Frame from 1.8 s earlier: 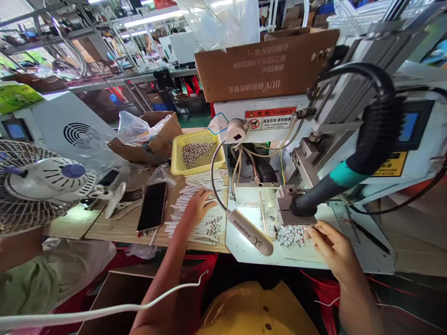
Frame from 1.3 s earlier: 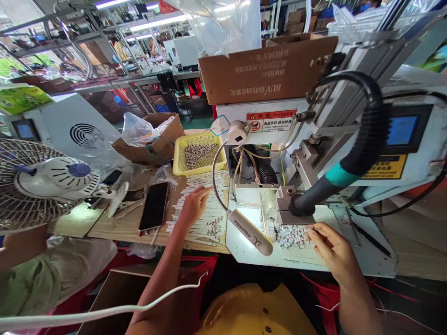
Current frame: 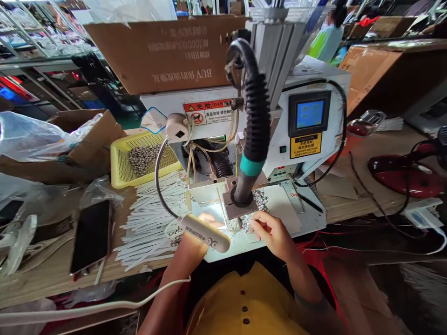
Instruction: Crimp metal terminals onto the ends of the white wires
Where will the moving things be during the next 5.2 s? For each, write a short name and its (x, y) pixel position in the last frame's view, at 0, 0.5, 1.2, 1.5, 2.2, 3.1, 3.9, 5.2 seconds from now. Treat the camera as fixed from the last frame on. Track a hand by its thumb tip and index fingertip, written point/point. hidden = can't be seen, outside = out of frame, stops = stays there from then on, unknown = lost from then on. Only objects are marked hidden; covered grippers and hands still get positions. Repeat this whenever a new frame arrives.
small metal terminal: (249, 221) (237, 222) hidden hidden (235, 223) hidden hidden hidden
left hand: (212, 230)/(220, 236) (224, 221)/(226, 231) (223, 220)/(221, 232) (224, 221)/(218, 237) (222, 221)/(226, 230) (124, 227)/(120, 215) (167, 227)/(172, 225) (171, 222)/(177, 223)
right hand: (250, 222)/(251, 230) (236, 216)/(243, 226) (237, 217)/(243, 227) (237, 218)/(243, 225) (240, 220)/(243, 229) (221, 272)/(227, 282) (227, 290)/(226, 295) (263, 224)/(264, 226)

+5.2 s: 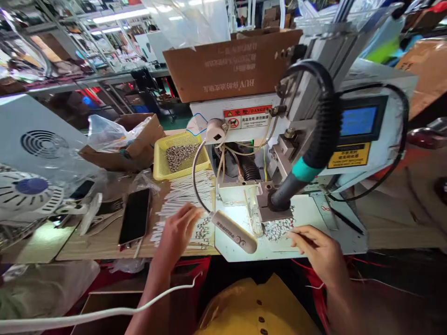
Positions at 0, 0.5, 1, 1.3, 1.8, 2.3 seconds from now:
white wire: (198, 210) (246, 226) (247, 226) (247, 227) (248, 227) (194, 232)
left hand: (200, 215)/(204, 216) (248, 221)/(250, 234) (248, 223)/(243, 235) (248, 224)/(240, 235) (241, 226)/(246, 236) (199, 236)/(199, 219)
right hand: (289, 232)/(289, 235) (261, 220)/(266, 230) (261, 222)/(266, 229) (261, 223)/(265, 229) (268, 224)/(268, 233) (298, 216)/(297, 216)

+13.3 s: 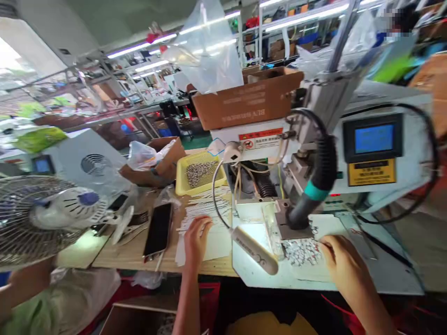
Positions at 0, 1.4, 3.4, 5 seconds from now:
left hand: (209, 224)/(211, 222) (214, 232)/(219, 234) unknown
right hand: (320, 243)/(318, 244) (320, 242)/(323, 241) (279, 241)/(283, 248) (287, 277)/(295, 298)

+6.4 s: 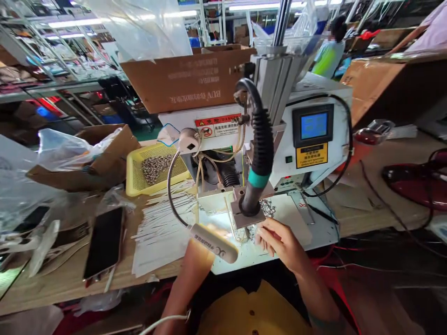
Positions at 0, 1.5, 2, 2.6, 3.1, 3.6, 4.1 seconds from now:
white wire: (228, 235) hidden (182, 250) hidden hidden hidden hidden
right hand: (258, 229)/(258, 237) (249, 234)/(249, 243) (277, 221)/(276, 223) (252, 229)/(255, 236) (243, 228)/(251, 237) (243, 230)/(250, 235) (250, 233)/(253, 241)

